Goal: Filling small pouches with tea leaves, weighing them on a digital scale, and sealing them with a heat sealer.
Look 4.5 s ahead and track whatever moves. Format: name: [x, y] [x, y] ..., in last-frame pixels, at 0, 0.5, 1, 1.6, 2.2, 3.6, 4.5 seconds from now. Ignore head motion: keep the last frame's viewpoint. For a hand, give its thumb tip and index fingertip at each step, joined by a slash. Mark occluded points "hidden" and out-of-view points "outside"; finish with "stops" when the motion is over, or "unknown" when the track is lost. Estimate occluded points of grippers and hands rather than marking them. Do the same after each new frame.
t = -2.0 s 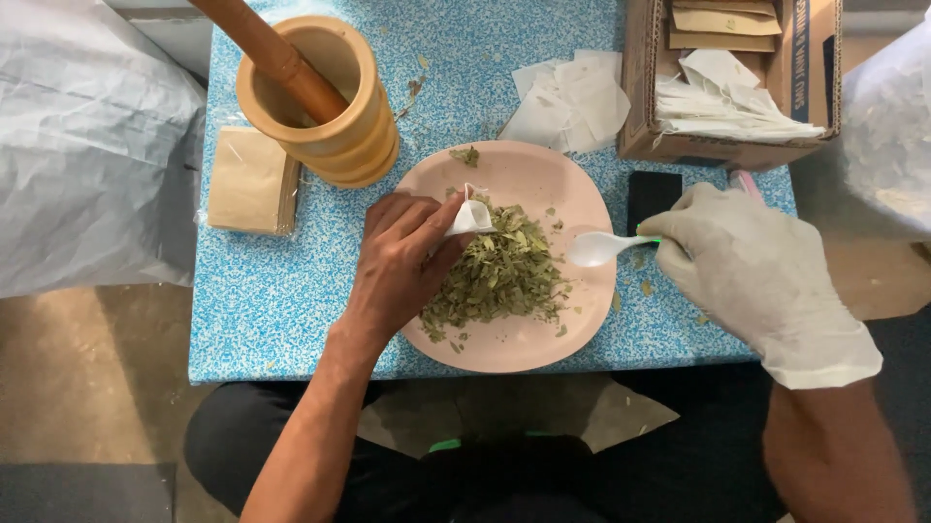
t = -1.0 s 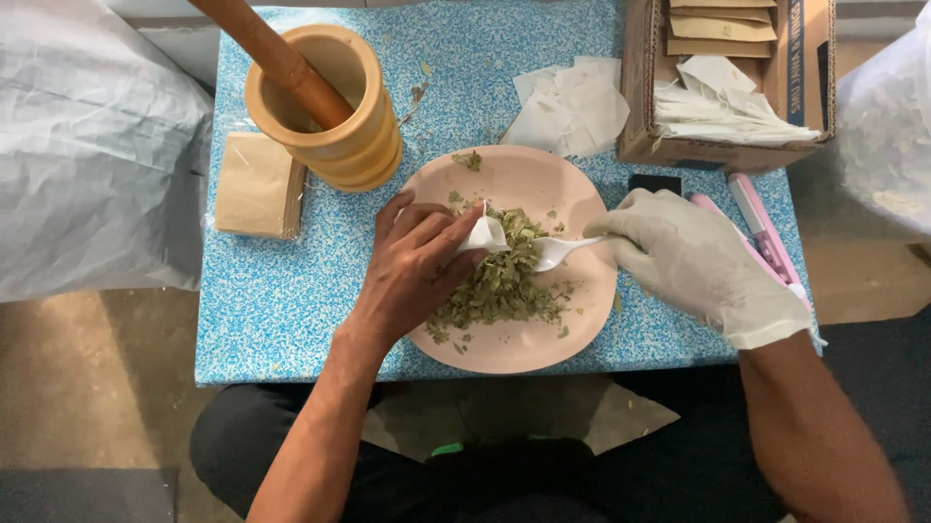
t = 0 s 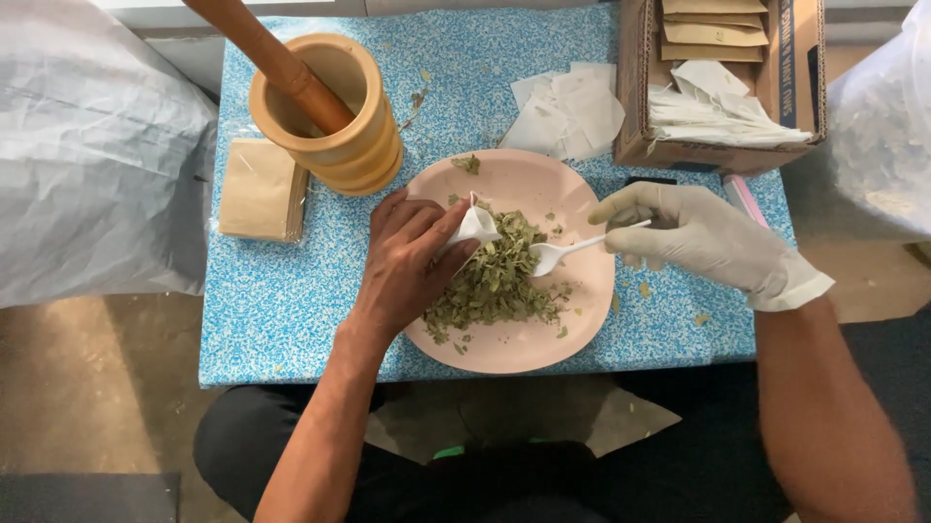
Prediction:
white plastic spoon: [585, 243] [573, 230] [605, 202] [603, 186] [579, 203] [528, 236] [538, 239]
white drawstring tea pouch: [474, 227] [475, 227] [484, 234] [497, 239] [496, 235] [467, 222] [509, 226]
left hand: [472, 241]/[469, 204] [477, 241]/[470, 202] [481, 246]/[477, 204] [495, 252]/[493, 204] [495, 250]/[489, 202] [479, 238]/[461, 185] [488, 249]/[489, 206]
right hand: [610, 237]/[587, 228] [584, 208]/[575, 213] [628, 174]/[601, 189] [632, 160]/[597, 172] [595, 195]/[568, 193] [540, 290]/[529, 242] [543, 233]/[544, 215]

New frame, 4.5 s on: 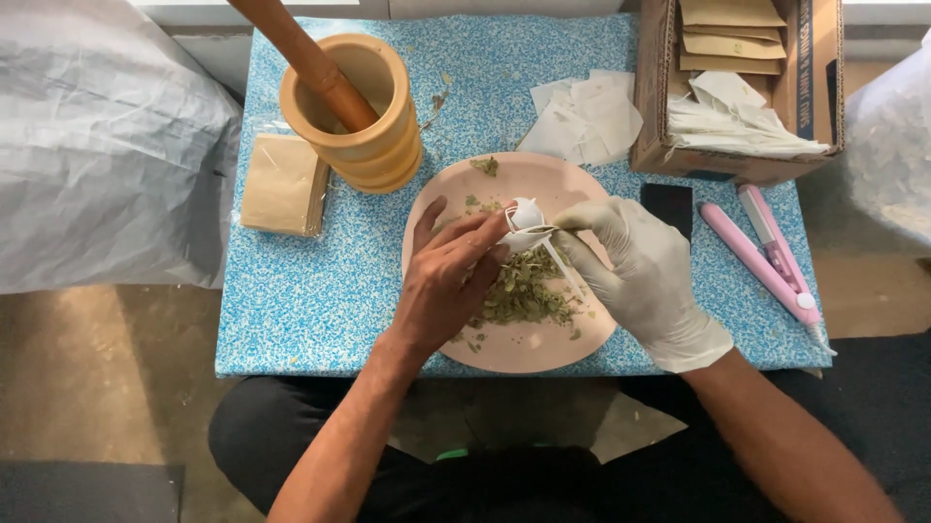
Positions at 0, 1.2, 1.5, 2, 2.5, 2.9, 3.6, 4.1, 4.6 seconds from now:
white drawstring tea pouch: [524, 228] [578, 238] [676, 207] stops
pink heat sealer: [765, 256] [765, 256] [765, 256] [765, 256] [783, 248] [801, 240] [779, 224] stops
left hand: [503, 250]/[507, 207] [512, 234]/[519, 211] [445, 210]/[455, 193] [441, 212]/[449, 195] [439, 211]/[448, 197] [436, 210]/[444, 197] [430, 209]/[438, 196] [426, 205]/[434, 193] [423, 205]/[429, 194]
right hand: [558, 236]/[560, 218] [622, 219]/[597, 213] [727, 204]/[702, 194] [756, 199]/[758, 184] [747, 267]/[795, 214] [743, 236]/[803, 206] [730, 227]/[740, 235] [719, 226]/[719, 235] [722, 225]/[706, 232]

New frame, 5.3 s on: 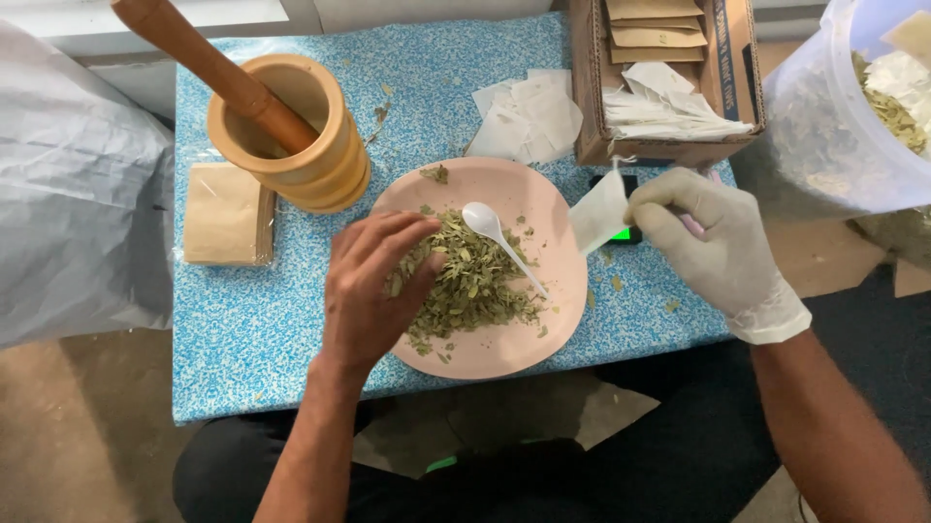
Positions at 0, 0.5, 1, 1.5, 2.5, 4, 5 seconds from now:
white plastic spoon: [503, 244] [503, 244] [503, 244] [502, 240] [531, 222] [544, 230] [539, 219]
white drawstring tea pouch: [599, 214] [489, 268] [401, 226] [407, 221] [413, 227] [431, 236] [432, 237]
left hand: [444, 256]/[436, 226] [486, 297]/[484, 244] [420, 243]/[370, 201] [418, 244]/[383, 206] [414, 251]/[387, 179] [413, 257]/[421, 207] [414, 255]/[412, 189]
right hand: [640, 205]/[630, 223] [527, 217]/[509, 257] [532, 250]/[526, 222] [520, 269]/[506, 219] [565, 225]/[540, 222] [568, 222]/[558, 222] [569, 213]/[560, 196]

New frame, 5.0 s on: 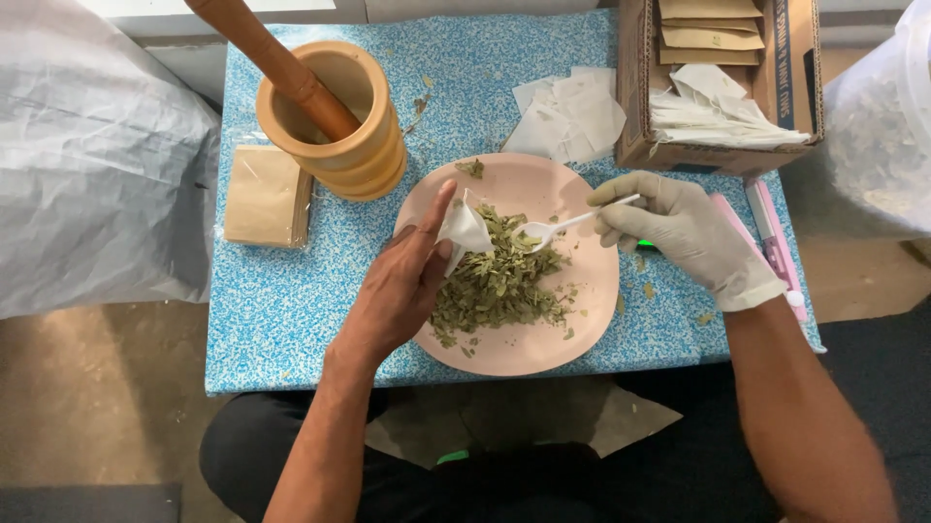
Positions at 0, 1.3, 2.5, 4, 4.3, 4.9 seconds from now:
white plastic spoon: [575, 221] [597, 195] [591, 196] [601, 194] [588, 203] [565, 231]
white drawstring tea pouch: [464, 232] [476, 238] [494, 249] [495, 247] [500, 250] [503, 255]
left hand: [445, 249]/[449, 183] [456, 253]/[459, 190] [471, 264]/[483, 206] [479, 261]/[484, 205] [484, 261]/[496, 210] [503, 282]/[503, 209]
right hand: [605, 216]/[595, 199] [644, 154]/[620, 169] [636, 159]/[606, 175] [665, 156]/[625, 172] [634, 167]/[600, 186] [582, 218]/[556, 218]

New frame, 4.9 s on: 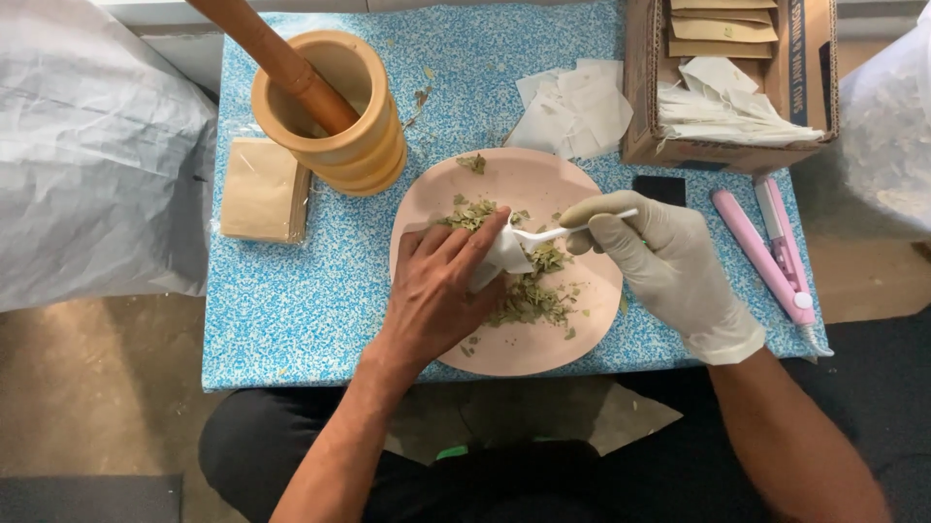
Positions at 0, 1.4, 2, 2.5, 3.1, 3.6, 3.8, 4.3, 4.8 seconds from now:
white plastic spoon: [566, 231] [587, 202] [557, 237] [550, 238] [547, 238] [521, 220] stops
white drawstring tea pouch: [503, 254] [480, 231] [464, 220] [468, 223] [475, 226] [502, 235] [506, 229] stops
left hand: [502, 281]/[503, 207] [492, 254]/[472, 190] [471, 241]/[450, 179] [478, 247]/[450, 181] [483, 248]/[457, 181] [503, 258]/[484, 194] [504, 259]/[484, 195] [512, 265]/[502, 201] [501, 259]/[500, 207]
right hand: [584, 218]/[558, 217] [621, 213]/[602, 198] [596, 267]/[579, 254] [584, 258]/[563, 233] [574, 259]/[571, 240] [517, 258]/[524, 232] [528, 244]/[530, 227] [539, 232]/[542, 215] [541, 237]/[546, 216]

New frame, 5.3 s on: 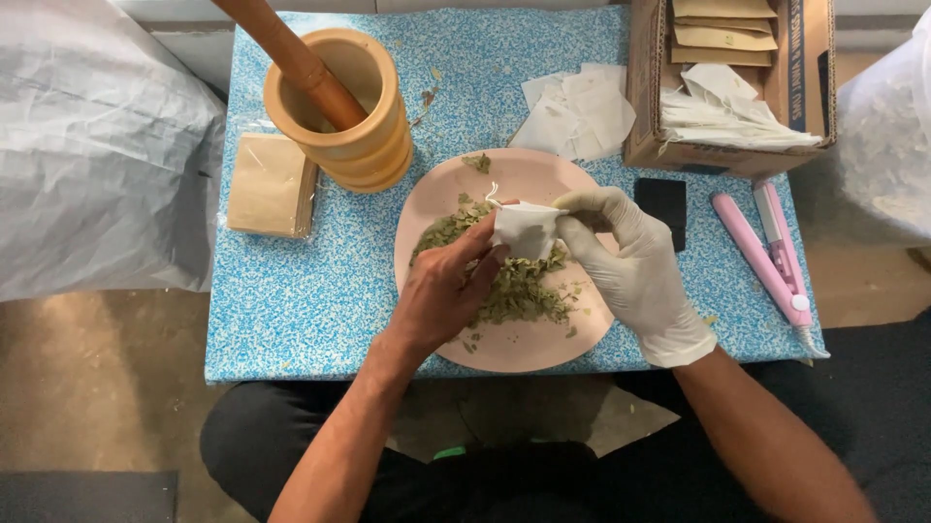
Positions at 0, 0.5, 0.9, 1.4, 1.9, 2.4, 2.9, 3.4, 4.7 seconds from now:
white drawstring tea pouch: [525, 231] [525, 229] [523, 242] [524, 245] [525, 251] [529, 245] [590, 211] [684, 203] [679, 206]
left hand: [496, 254]/[505, 207] [507, 251]/[516, 218] [507, 243]/[513, 240] [507, 248]/[504, 253] [511, 251]/[513, 247] [509, 249]/[516, 235] [481, 233]/[487, 222] [429, 216]/[437, 202] [418, 211]/[428, 198]
right hand: [553, 222]/[557, 206] [534, 228]/[540, 219] [527, 244]/[542, 229] [527, 253]/[527, 210] [535, 250]/[537, 227] [546, 236]/[547, 212] [616, 205]/[613, 176] [703, 198]/[705, 191] [784, 217]/[768, 240]

